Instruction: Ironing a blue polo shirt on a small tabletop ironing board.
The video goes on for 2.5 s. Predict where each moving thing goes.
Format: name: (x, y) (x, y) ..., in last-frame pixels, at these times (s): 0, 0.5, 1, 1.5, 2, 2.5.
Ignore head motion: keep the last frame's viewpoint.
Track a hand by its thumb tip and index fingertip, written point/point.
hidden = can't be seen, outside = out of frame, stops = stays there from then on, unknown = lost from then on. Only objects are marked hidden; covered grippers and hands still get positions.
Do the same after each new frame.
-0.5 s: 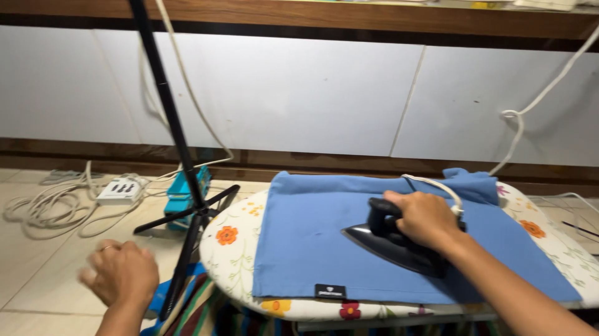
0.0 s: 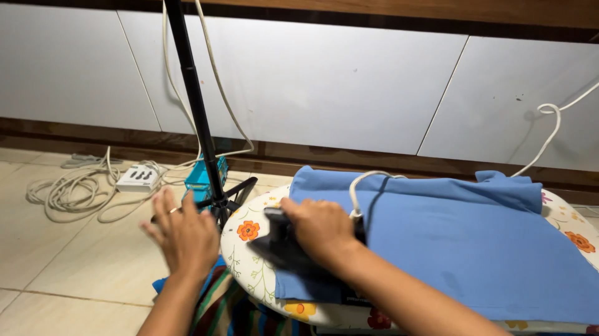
black clothes iron: (299, 250) (463, 218) (491, 282) (590, 273) (471, 289) (511, 228)
left hand: (206, 212)/(189, 193) (334, 231)/(323, 201) (325, 234)/(317, 208) (312, 238)/(310, 211) (305, 237)/(302, 202) (303, 237)/(299, 203)
right hand: (305, 209)/(294, 205) (465, 185)/(455, 173) (496, 261)/(480, 234) (592, 227)/(590, 232) (474, 255)/(461, 243) (508, 193)/(497, 186)

